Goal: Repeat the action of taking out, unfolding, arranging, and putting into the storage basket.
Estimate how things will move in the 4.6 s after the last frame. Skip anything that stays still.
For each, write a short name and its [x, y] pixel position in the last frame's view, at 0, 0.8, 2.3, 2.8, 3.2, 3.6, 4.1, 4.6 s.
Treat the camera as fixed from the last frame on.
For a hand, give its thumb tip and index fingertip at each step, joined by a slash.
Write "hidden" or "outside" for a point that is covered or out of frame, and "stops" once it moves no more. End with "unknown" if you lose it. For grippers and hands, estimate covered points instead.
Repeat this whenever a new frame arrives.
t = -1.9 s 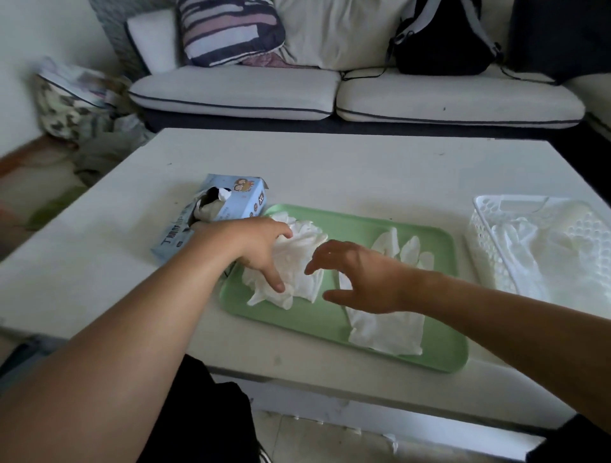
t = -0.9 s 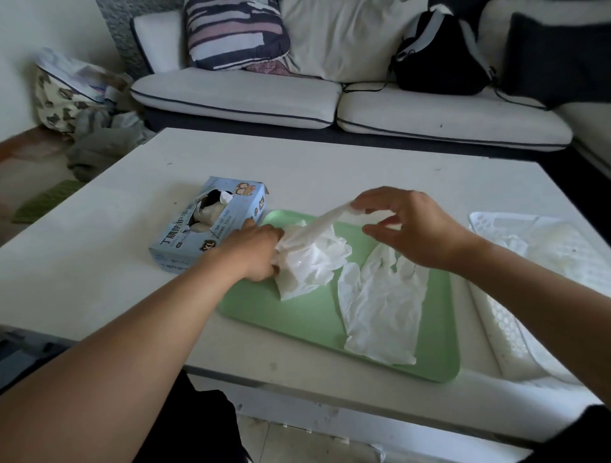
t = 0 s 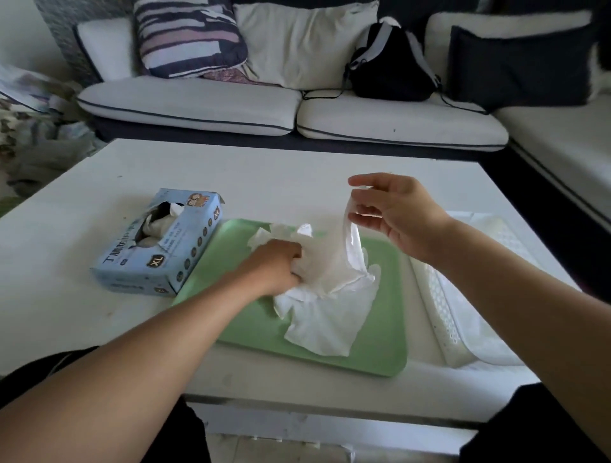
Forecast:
white disposable glove: [344, 250] [300, 232] [243, 222] [338, 262] [339, 301] [326, 283] [299, 221] [310, 213]
pile of white disposable gloves: [305, 267] [274, 288] [236, 282] [255, 278] stops
left hand: [297, 278]/[299, 260] [312, 250]/[302, 238] [236, 251]/[217, 225] [325, 262]/[319, 271] [317, 319]/[318, 316] [316, 302]/[298, 293] [308, 218]/[320, 234] [288, 196]/[298, 222]
right hand: [354, 198]/[348, 188] [315, 187]/[303, 188] [337, 325]/[343, 321] [338, 301]/[338, 268] [333, 279]/[338, 261] [338, 273]/[330, 243] [288, 236]/[302, 221] [336, 199]/[330, 215]

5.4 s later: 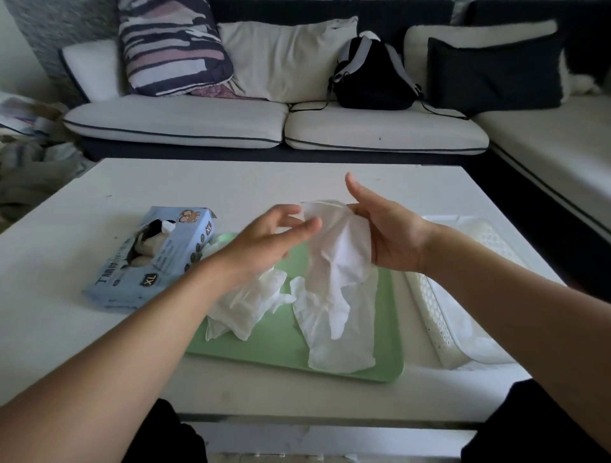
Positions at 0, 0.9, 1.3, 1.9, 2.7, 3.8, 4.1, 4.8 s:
white disposable glove: [346, 336] [346, 336] [346, 336] [346, 336] [346, 336] hidden hidden [345, 308]
white disposable glove: [338, 260] [352, 260] [397, 219] [360, 259] [340, 236] [340, 306] [340, 310] [342, 302]
left hand: [324, 223]/[311, 219] [337, 237]/[335, 238] [329, 314]/[332, 285] [358, 255]/[356, 222] [332, 190]/[328, 196] [317, 354]/[318, 348] [320, 321]/[305, 311] [351, 305]/[323, 295]
right hand: [340, 186]/[314, 225] [363, 215]/[353, 215] [401, 192]/[392, 199] [359, 222]/[356, 218] [359, 191]/[362, 187] [344, 353]/[349, 351] [359, 306]/[381, 307] [349, 328]/[355, 330]

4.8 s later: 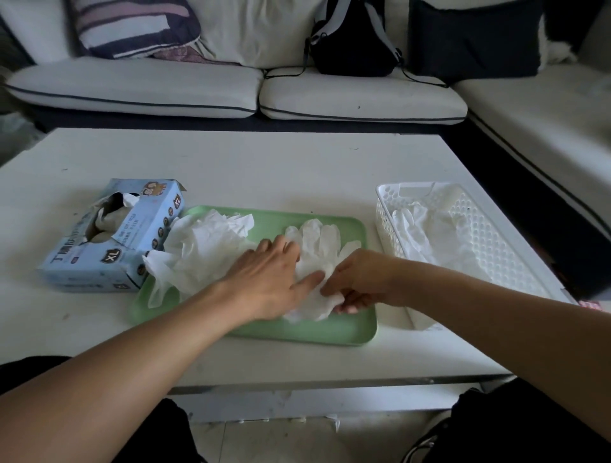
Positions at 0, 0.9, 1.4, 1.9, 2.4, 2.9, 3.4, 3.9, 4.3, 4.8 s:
white disposable glove: [317, 275] [344, 231] [500, 214] [493, 142] [462, 247] [450, 261] hidden hidden hidden hidden
white disposable glove: [317, 271] [340, 229] [489, 211] [483, 140] [456, 244] [440, 253] [440, 253] [440, 253] [440, 253] hidden
pile of white disposable gloves: [200, 253] [200, 253] [200, 253] [200, 253] [200, 253] [200, 253] [200, 253] [200, 253] [211, 263] [220, 268]
left hand: [325, 273]/[298, 265] [343, 158]/[336, 183] [477, 131]/[467, 142] [491, 118]/[481, 124] [454, 291]/[457, 285] [454, 278]/[428, 260] [298, 233]/[305, 207] [198, 297]/[214, 246] [217, 291]/[210, 230] [210, 284]/[207, 245]
right hand: [324, 296]/[330, 297] [363, 173]/[358, 182] [512, 113]/[482, 140] [535, 91]/[521, 125] [490, 294]/[486, 283] [464, 307]/[438, 245] [329, 252]/[322, 233] [237, 302]/[222, 280] [233, 278]/[230, 255] [302, 190]/[303, 208]

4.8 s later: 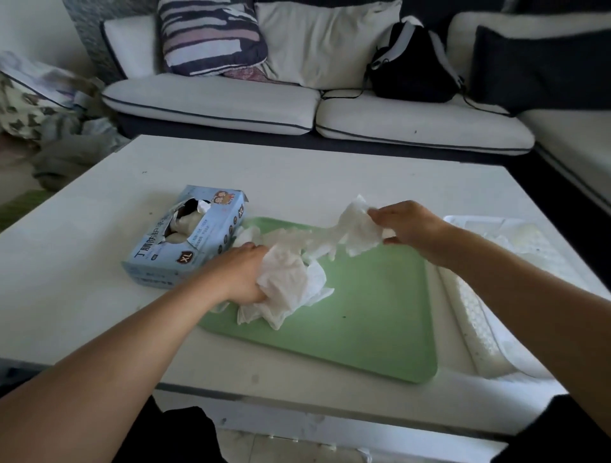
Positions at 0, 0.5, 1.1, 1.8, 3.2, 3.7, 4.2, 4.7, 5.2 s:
pile of white disposable gloves: [282, 282] [276, 274] [266, 265] stops
white disposable glove: [348, 232] [416, 236] [417, 269] [414, 262] [414, 255] [409, 322] [397, 243] [395, 308] [391, 311]
left hand: [268, 295]/[266, 256] [292, 283]/[295, 252] [392, 249]/[388, 243] [410, 230]/[409, 221] [365, 214]/[373, 218] [371, 256]/[366, 264] [367, 257]/[369, 257] [366, 344]/[352, 342] [348, 325]/[352, 310]
right hand: [369, 214]/[367, 232] [417, 201]/[406, 209] [413, 236]/[400, 234] [403, 229]/[373, 221] [407, 228]/[402, 233] [387, 270]/[373, 269] [395, 265]/[395, 261] [383, 360]/[382, 354] [360, 343]/[359, 321]

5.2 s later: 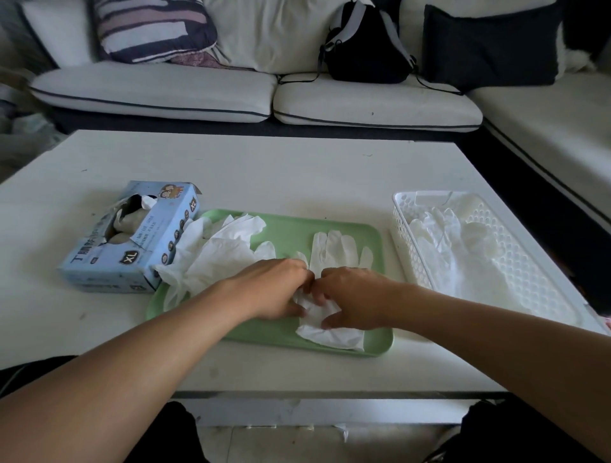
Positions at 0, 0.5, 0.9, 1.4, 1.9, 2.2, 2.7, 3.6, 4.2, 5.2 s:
pile of white disposable gloves: [215, 258] [215, 258] [215, 258] [215, 258] [219, 267] [227, 268] [230, 270] [211, 253] stops
white disposable glove: [334, 289] [320, 294] stops
white disposable glove: hidden hidden hidden hidden [242, 264] [246, 262] [272, 204] [327, 233] [323, 284] [333, 270]
left hand: [307, 309]/[310, 293] [278, 278]/[280, 258] [298, 282]/[305, 243] [219, 287]/[232, 248] [231, 279]/[230, 254] [239, 275]/[227, 252] [225, 272]/[224, 253] [315, 180]/[334, 191] [330, 211]/[341, 230] [307, 307]/[311, 308]
right hand: [319, 324]/[318, 304] [327, 270]/[334, 248] [331, 245]/[339, 224] [246, 316]/[224, 277] [250, 290]/[248, 275] [260, 262]/[260, 262] [301, 171]/[297, 175] [345, 183]/[356, 162] [344, 246]/[329, 239] [360, 312]/[349, 313]

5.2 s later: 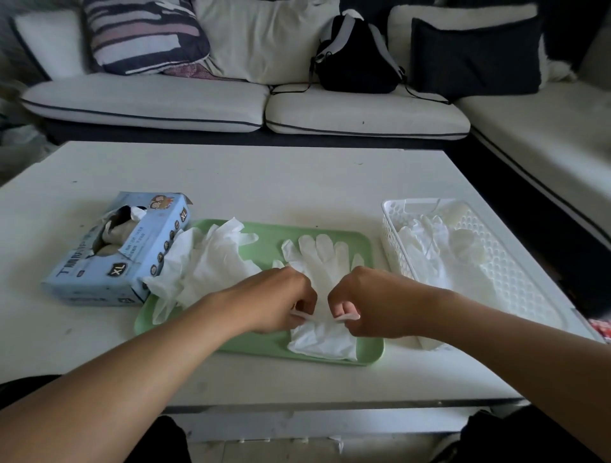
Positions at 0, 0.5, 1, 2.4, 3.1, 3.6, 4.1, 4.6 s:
white disposable glove: [323, 279] [324, 297] stops
left hand: [298, 317]/[302, 318] [310, 305]/[309, 296] [285, 277]/[279, 262] [301, 293]/[313, 255] [306, 277]/[314, 253] [286, 277]/[281, 261] [294, 287]/[299, 258] [294, 283]/[299, 252]
right hand: [350, 321]/[338, 322] [333, 290]/[343, 292] [355, 255]/[358, 251] [320, 247]/[332, 251] [330, 242]/[332, 234] [311, 254]/[312, 254] [361, 228]/[350, 217] [350, 245]/[341, 237]

